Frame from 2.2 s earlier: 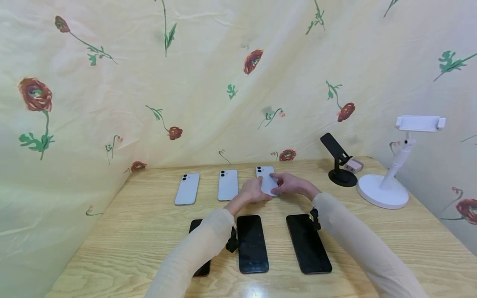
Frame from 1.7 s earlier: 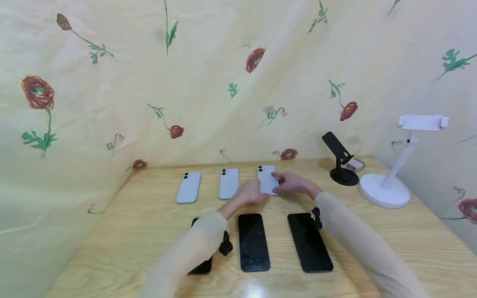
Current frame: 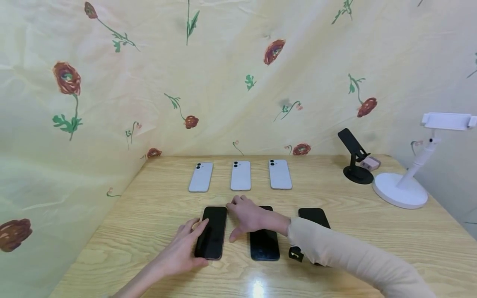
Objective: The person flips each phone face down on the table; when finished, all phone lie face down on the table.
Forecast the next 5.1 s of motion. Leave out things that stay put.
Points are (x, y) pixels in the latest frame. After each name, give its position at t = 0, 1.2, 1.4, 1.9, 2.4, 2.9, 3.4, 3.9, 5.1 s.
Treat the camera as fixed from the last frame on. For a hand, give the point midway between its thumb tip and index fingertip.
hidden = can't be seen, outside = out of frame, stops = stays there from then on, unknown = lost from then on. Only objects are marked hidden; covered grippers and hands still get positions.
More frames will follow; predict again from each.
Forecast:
pink phone: (212, 233) (212, 233) (212, 233) (211, 231) (210, 229) (208, 226) (205, 225) (202, 225) (197, 227)
left hand: (217, 239) (220, 242) (220, 242) (219, 240) (219, 238) (214, 236) (210, 234) (208, 232) (204, 230)
right hand: (235, 223) (230, 224) (230, 223) (229, 220) (226, 220) (220, 216) (214, 220) (210, 219) (206, 222)

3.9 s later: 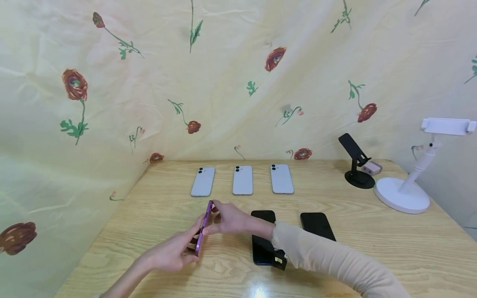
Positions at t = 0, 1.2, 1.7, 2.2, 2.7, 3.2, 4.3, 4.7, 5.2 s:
pink phone: (203, 229) (199, 230) (196, 232) (195, 232) (195, 233) (194, 235) stops
left hand: (210, 235) (206, 234) (199, 234) (198, 235) (198, 237) (198, 239) (198, 242) (200, 242) (251, 237)
right hand: (212, 223) (208, 225) (208, 229) (208, 229) (209, 230) (210, 231) (210, 233) (218, 234) (271, 215)

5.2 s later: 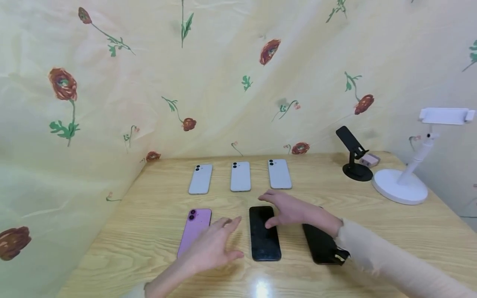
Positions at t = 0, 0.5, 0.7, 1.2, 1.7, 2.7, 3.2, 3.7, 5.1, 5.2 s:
blue phone: (265, 233) (265, 233) (266, 233) (265, 233) (265, 233) (263, 229) (259, 228) (258, 227) (254, 227) (253, 227)
left hand: (249, 235) (273, 240) (275, 240) (275, 242) (274, 241) (272, 237) (270, 234) (268, 233) (263, 232) (263, 232)
right hand: (269, 212) (284, 224) (284, 225) (282, 226) (282, 226) (277, 220) (271, 217) (268, 215) (260, 215) (259, 214)

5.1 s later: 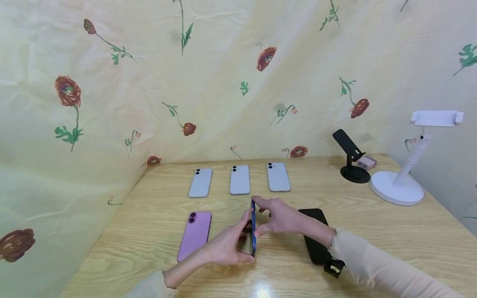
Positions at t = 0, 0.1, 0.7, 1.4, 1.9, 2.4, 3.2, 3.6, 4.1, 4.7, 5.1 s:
blue phone: (253, 228) (252, 228) (249, 228) (246, 230) (244, 230) (242, 230) stops
left hand: (262, 233) (262, 233) (257, 231) (253, 232) (251, 231) (248, 232) (246, 233) (246, 235) (245, 238) stops
right hand: (259, 216) (258, 216) (254, 215) (253, 216) (251, 220) (252, 223) (255, 226) stops

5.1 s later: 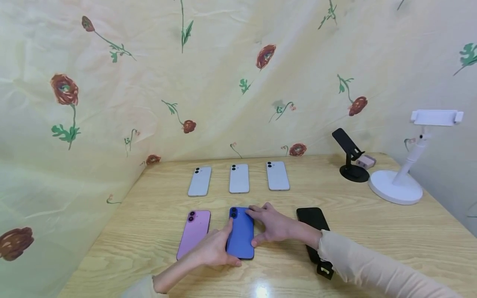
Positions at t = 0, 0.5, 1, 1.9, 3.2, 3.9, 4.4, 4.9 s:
left hand: (244, 240) (244, 241) (263, 221) (326, 242) (330, 250) (331, 247) stops
right hand: (256, 227) (256, 227) (281, 210) (338, 222) (336, 227) (335, 226) stops

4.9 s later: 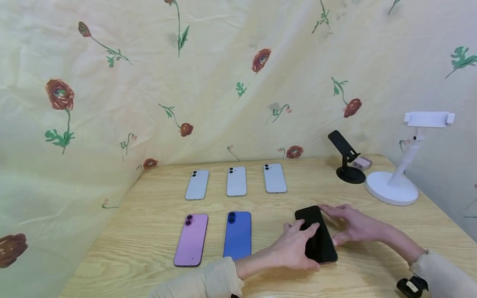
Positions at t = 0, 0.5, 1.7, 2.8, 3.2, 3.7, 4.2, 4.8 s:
pink phone: (316, 234) (314, 233) (309, 231) (306, 231) (305, 230) (303, 230) stops
left hand: (328, 244) (326, 241) (323, 241) (319, 239) (320, 239) (317, 238) (315, 239) (312, 238)
right hand: (332, 224) (328, 221) (320, 217) (315, 217) (314, 217) (312, 217) (308, 220) (307, 221)

